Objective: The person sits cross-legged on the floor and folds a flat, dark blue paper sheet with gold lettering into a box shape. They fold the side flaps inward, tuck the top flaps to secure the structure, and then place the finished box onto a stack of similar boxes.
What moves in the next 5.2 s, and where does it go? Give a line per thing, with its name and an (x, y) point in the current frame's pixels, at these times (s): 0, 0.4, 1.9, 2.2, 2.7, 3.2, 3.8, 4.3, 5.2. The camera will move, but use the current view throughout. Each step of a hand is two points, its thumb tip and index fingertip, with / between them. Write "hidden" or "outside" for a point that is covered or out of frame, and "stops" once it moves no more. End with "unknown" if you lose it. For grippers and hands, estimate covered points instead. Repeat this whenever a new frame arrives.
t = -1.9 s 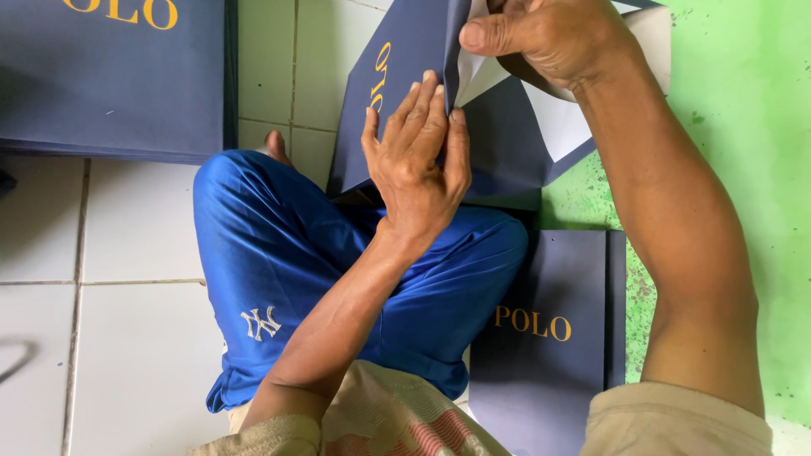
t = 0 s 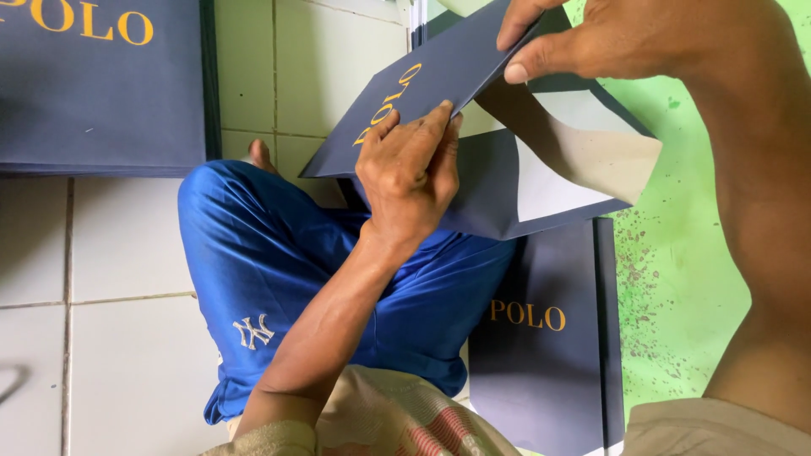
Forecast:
dark blue POLO paper bag: (482, 133) (466, 164) (450, 110) (434, 97) (428, 106) (436, 110) (430, 114) (431, 122) (418, 114)
left hand: (452, 121)/(450, 110) (472, 100)/(467, 100) (356, 62)/(362, 28) (336, 103)/(361, 72) (382, 130)/(375, 92) (388, 124)/(384, 108) (400, 173)/(395, 157) (415, 163)/(403, 162) (382, 167)/(382, 148)
right hand: (510, 71)/(506, 53) (514, 71)/(519, 74) unknown

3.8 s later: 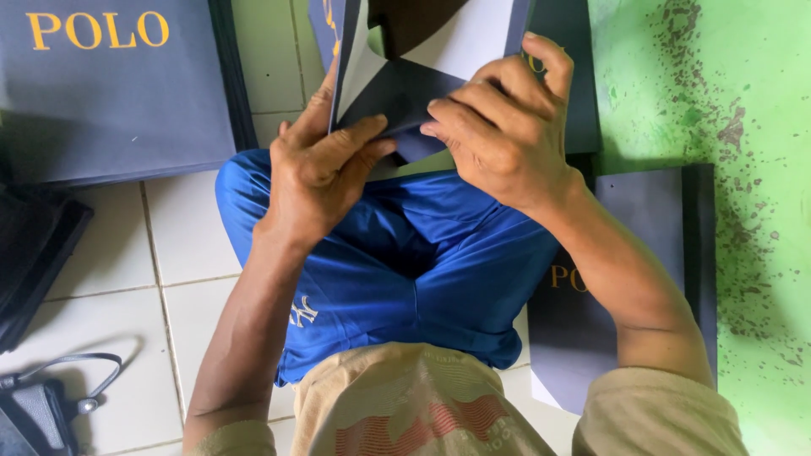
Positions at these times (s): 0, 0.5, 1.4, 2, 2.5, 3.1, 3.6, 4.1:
dark blue POLO paper bag: (412, 63) (412, 73) (396, 66) (393, 69) (402, 75) (428, 112) (419, 61) (409, 33)
left hand: (391, 139)/(380, 122) (395, 127)/(388, 127) (364, 136)/(361, 114) (360, 135)/(354, 116) (359, 151)/(352, 132) (370, 211)/(356, 184) (363, 104)/(325, 27) (357, 43)/(359, 50)
right hand: (414, 109)/(434, 109) (413, 123)/(434, 124) (466, 108)/(473, 107) (487, 131)/(511, 98) (472, 156)/(487, 137) (470, 197)/(486, 189) (437, 128)/(471, 84) (426, 45)/(465, 26)

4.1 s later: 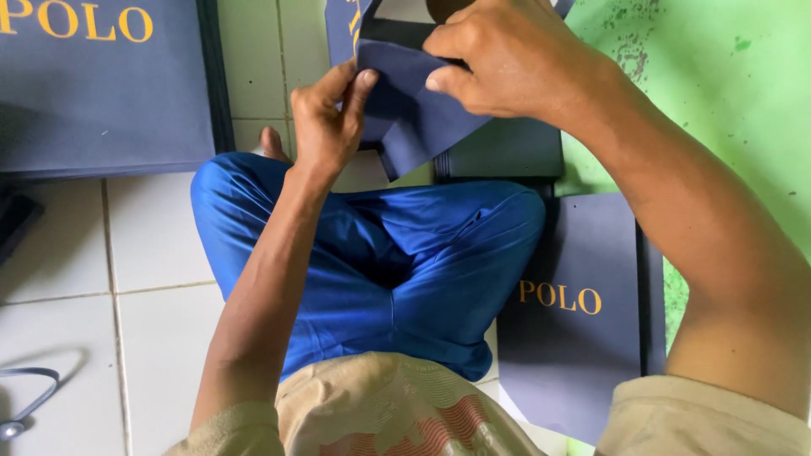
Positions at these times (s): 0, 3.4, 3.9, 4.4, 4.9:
left hand: (370, 75)/(369, 80) outside/(378, 16) outside outside outside/(356, 34)
right hand: (433, 81)/(470, 69) outside/(457, 6) (559, 45)/outside (525, 44)/(546, 22) (550, 16)/(570, 9)

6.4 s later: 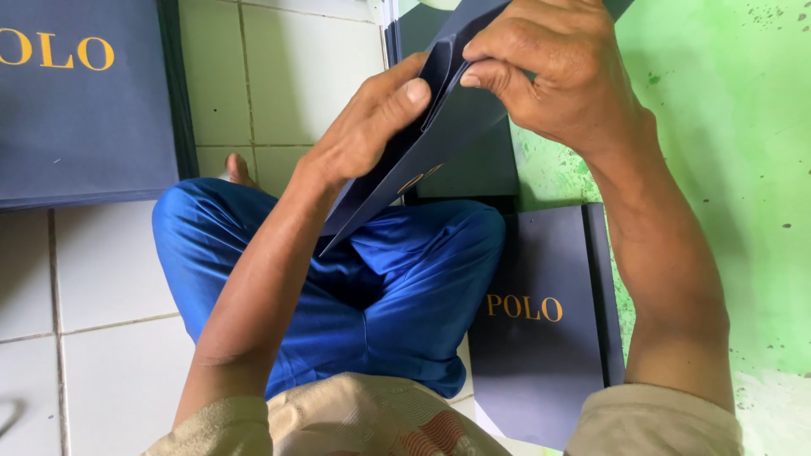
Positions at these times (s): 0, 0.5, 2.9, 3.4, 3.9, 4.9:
dark blue POLO paper bag: (437, 114) (460, 105) (424, 90) (424, 75) (417, 84) (403, 94)
left hand: (426, 95)/(459, 79) (458, 106)/(458, 87) unknown
right hand: (450, 65)/(473, 56) (465, 76)/(480, 23) (593, 63)/(558, 87) (531, 82)/(522, 110) (420, 99)/(427, 51) (450, 120)/(437, 68)

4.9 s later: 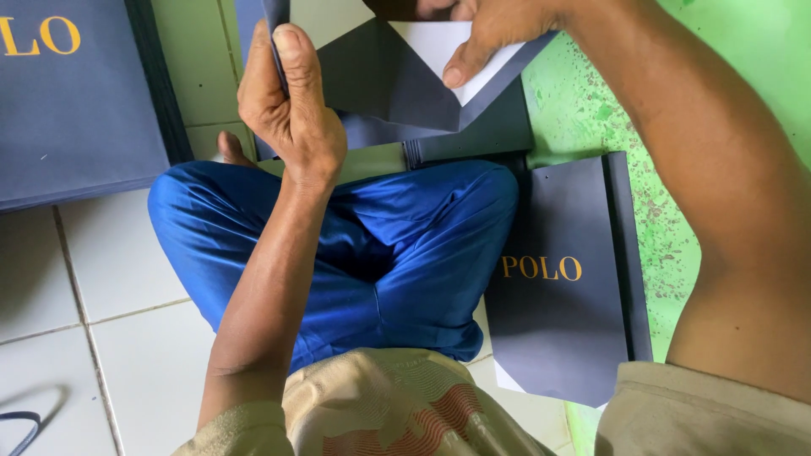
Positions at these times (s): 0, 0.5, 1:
dark blue POLO paper bag: (387, 61) (385, 60) (393, 42)
left hand: (289, 44)/(313, 80) (313, 44)/(329, 79) (275, 30)/(299, 80)
right hand: (447, 85)/(429, 21) (423, 78)/(447, 28) unknown

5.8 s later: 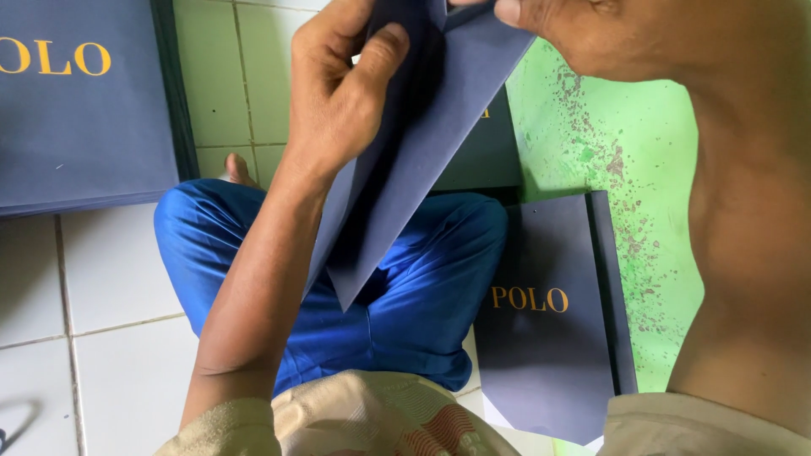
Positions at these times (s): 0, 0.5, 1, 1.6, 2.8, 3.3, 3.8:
dark blue POLO paper bag: (418, 114) (429, 127) (471, 108) (447, 118) (431, 109) (404, 85) (400, 81)
left hand: (392, 33)/(382, 54) (488, 152)/(448, 16) (446, 98)/(467, 44) (449, 78)/(453, 68) outside/(355, 21) unknown

